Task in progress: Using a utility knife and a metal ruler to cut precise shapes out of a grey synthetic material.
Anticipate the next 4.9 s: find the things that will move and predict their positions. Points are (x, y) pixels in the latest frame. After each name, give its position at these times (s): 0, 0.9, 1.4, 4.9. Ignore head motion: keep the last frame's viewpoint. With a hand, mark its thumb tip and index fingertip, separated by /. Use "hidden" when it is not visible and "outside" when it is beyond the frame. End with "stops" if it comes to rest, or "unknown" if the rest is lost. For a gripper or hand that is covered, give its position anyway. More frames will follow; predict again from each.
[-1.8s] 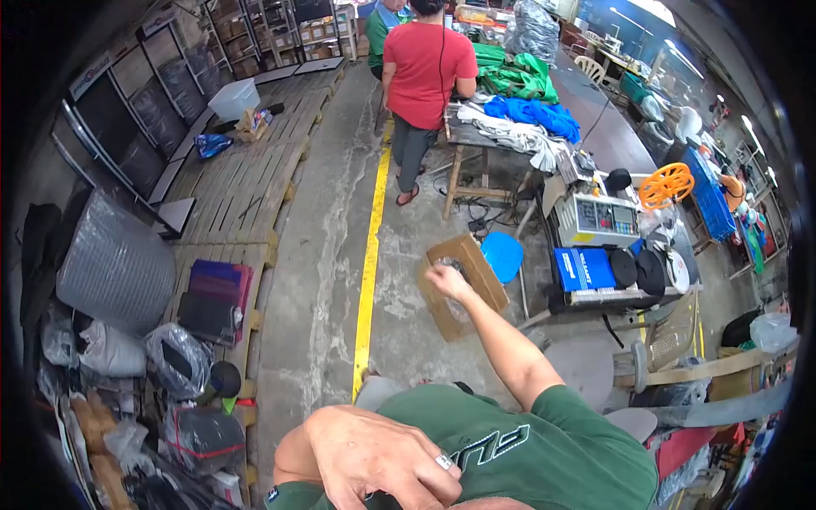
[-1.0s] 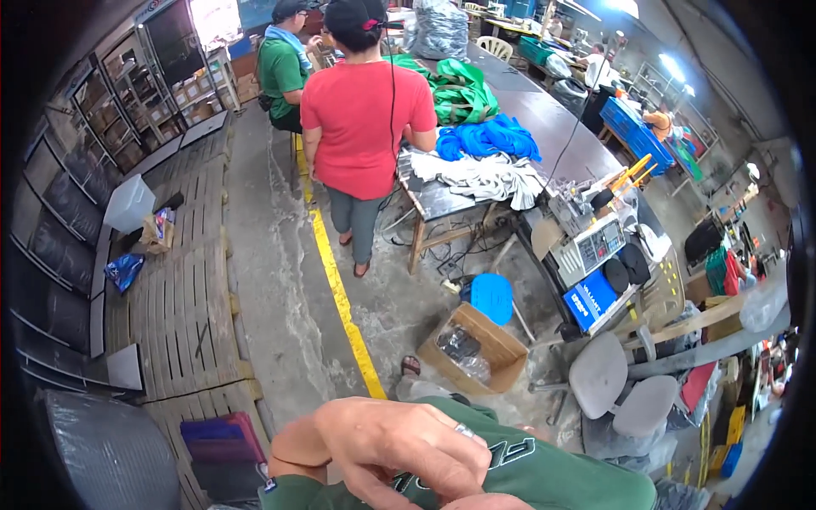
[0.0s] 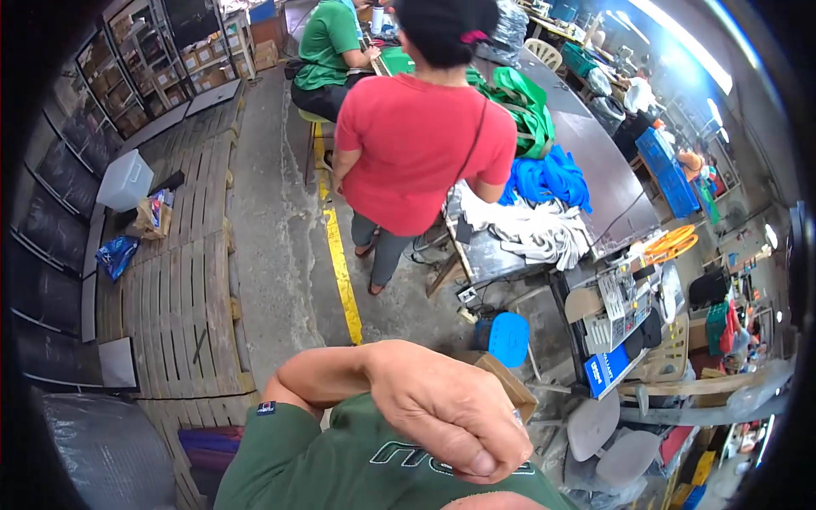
left hand: (485, 476)/(454, 475) (490, 225)/(494, 238) (547, 240)/(553, 217) (374, 317)/(370, 313)
right hand: (490, 421)/(487, 421) (452, 408)/(451, 412) (447, 421)/(445, 425) outside

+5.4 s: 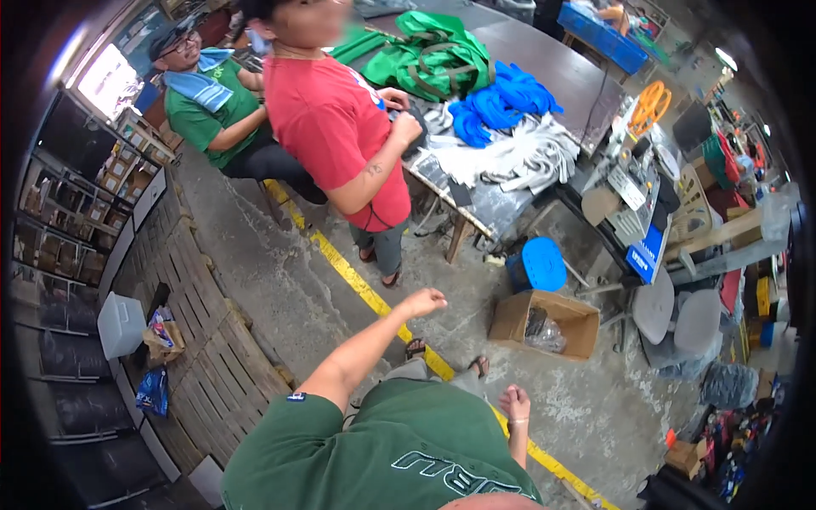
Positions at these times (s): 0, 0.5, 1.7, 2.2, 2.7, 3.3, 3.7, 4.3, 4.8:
left hand: (449, 304)/(445, 298) (425, 306)/(422, 300) (376, 334)/(378, 333) (424, 318)/(425, 326) (451, 328)/(449, 316) (476, 257)/(468, 252) (513, 317)/(511, 307) (556, 352)/(547, 331) (553, 373)/(568, 351)
right hand: (513, 389)/(507, 389) (460, 337)/(462, 334) (344, 232)/(334, 191) (489, 336)/(487, 333) (519, 405)/(514, 406) (530, 405)/(526, 405) (516, 400)/(514, 401) (615, 363)/(596, 332) (615, 363)/(591, 332)

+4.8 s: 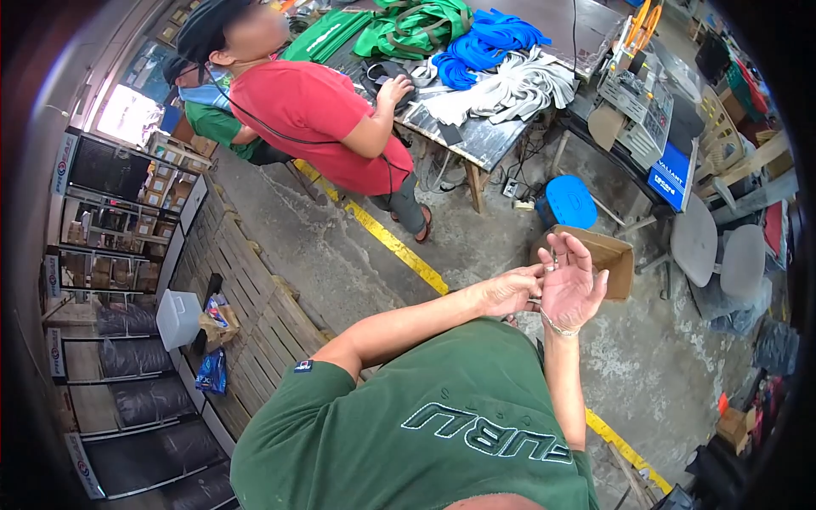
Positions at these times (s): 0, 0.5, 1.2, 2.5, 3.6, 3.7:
left hand: (546, 291)/(567, 268) (561, 307)/(578, 288) (570, 322)/(583, 302) (574, 372)/(586, 370) (689, 418)/(688, 417) (703, 411)/(699, 414)
right hand: (613, 273)/(576, 237) (630, 288)/(593, 254) (631, 303)/(593, 275) (630, 373)/(606, 339) (727, 429)/(725, 408) (736, 423)/(735, 405)

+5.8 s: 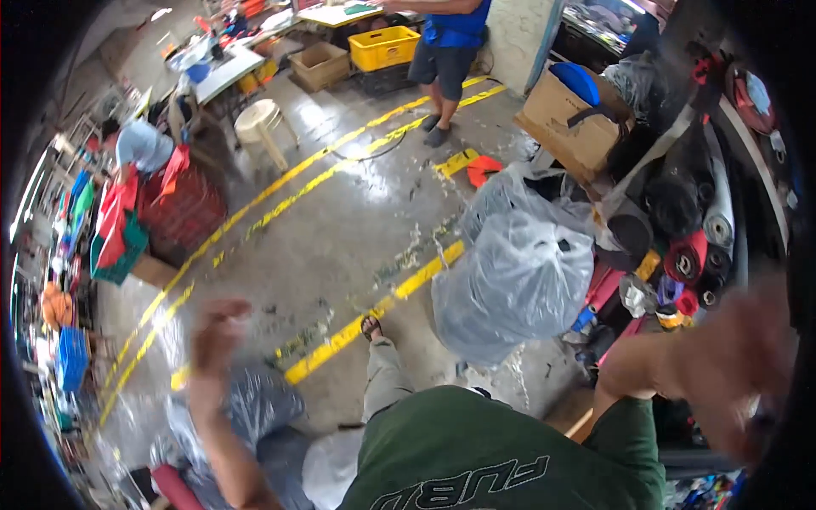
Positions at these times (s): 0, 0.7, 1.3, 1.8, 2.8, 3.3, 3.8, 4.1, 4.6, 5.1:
left hand: (227, 359)/(235, 341) (317, 257)/(321, 264) (366, 111)/(368, 121) (431, 55)/(432, 62) (512, 47)/(512, 51) (533, 58)/(533, 61) (541, 24)/(540, 26) (540, 23)/(539, 24) (535, 10)/(535, 11) outside
right hand: (731, 395)/(732, 345) (467, 269)/(467, 277) (467, 168)/(467, 180) (477, 112)/(476, 122) (576, 73)/(571, 77) (586, 28)/(586, 30) (574, 9)/(573, 9) (565, 5)/(564, 6) outside/(562, 1) (576, 10)/(576, 12)

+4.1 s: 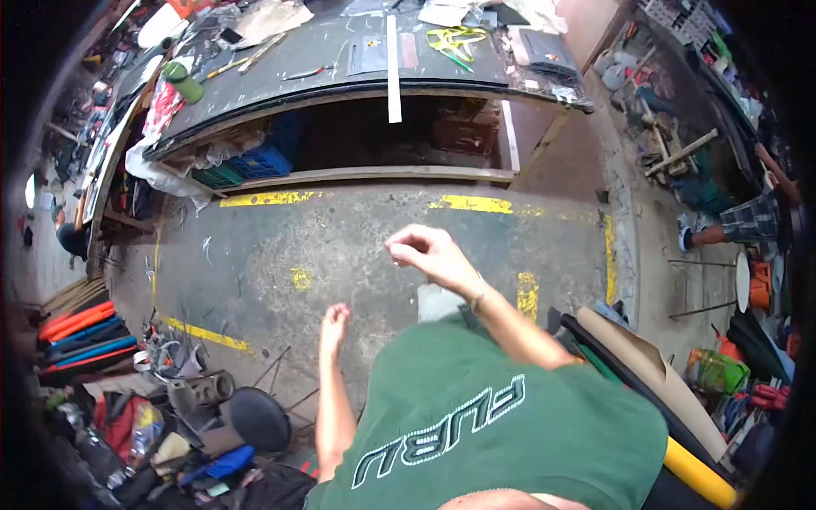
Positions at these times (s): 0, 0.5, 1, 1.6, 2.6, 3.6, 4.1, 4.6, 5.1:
utility knife: (303, 74) (303, 74) (303, 74) hidden (329, 36) (453, 105) (410, 104) (414, 94) (410, 102)
long metal ruler: (393, 68) (393, 68) (393, 68) (393, 68) (393, 68) (432, 82) (398, 81) (397, 68) (397, 70)
grey synthetic panel with colorful logo: (381, 54) (381, 54) (381, 54) (381, 54) (381, 54) (382, 65) (380, 68) (384, 65) (381, 71)
left hand: (351, 316)/(351, 312) (289, 205)/(291, 209) (373, 24)/(384, 15) (362, 29)/(374, 25) (351, 82)/(360, 83) (393, 66)/(390, 51) (396, 61)/(391, 46) stops
right hand: (396, 252)/(392, 249) (342, 104)/(342, 107) (418, 76)/(419, 81) (456, 76)/(457, 79) (331, 45)/(339, 47) (444, 111)/(450, 123) (408, 107)/(410, 117) (401, 97)/(399, 107) (399, 104)/(400, 117)

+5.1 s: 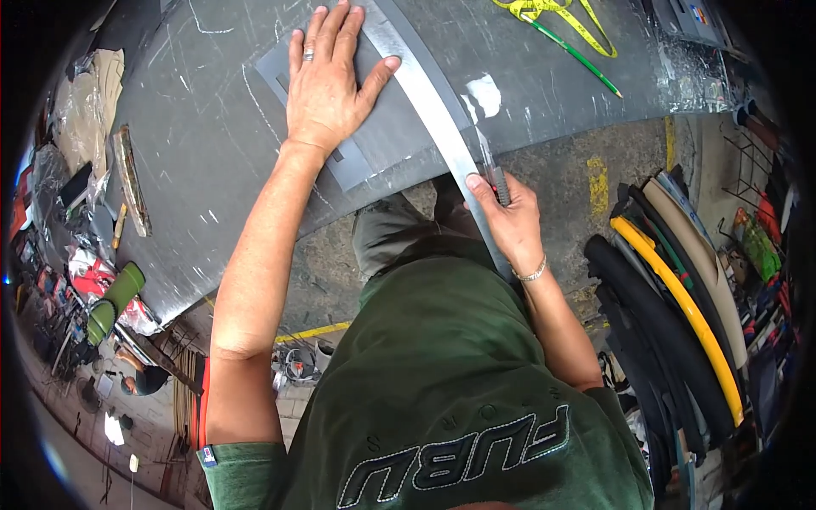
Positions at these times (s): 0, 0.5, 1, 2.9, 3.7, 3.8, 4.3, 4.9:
utility knife: (493, 172) (496, 154) (498, 156) (498, 156) (500, 160) (500, 160) (500, 160) (497, 152)
long metal ruler: (436, 117) (440, 125) (441, 125) (442, 125) (425, 97) (426, 97) (430, 103) (439, 123)
left hand: (398, 66)/(357, 9) (408, 79)/(360, 9) (412, 90)/(358, 11) (413, 92)/(356, 12) (422, 92)/(362, 14) (424, 92)/(364, 14) (425, 93)/(365, 14) (413, 90)/(358, 13)
right hand: (472, 178)/(476, 185) (467, 161)/(473, 171) stops

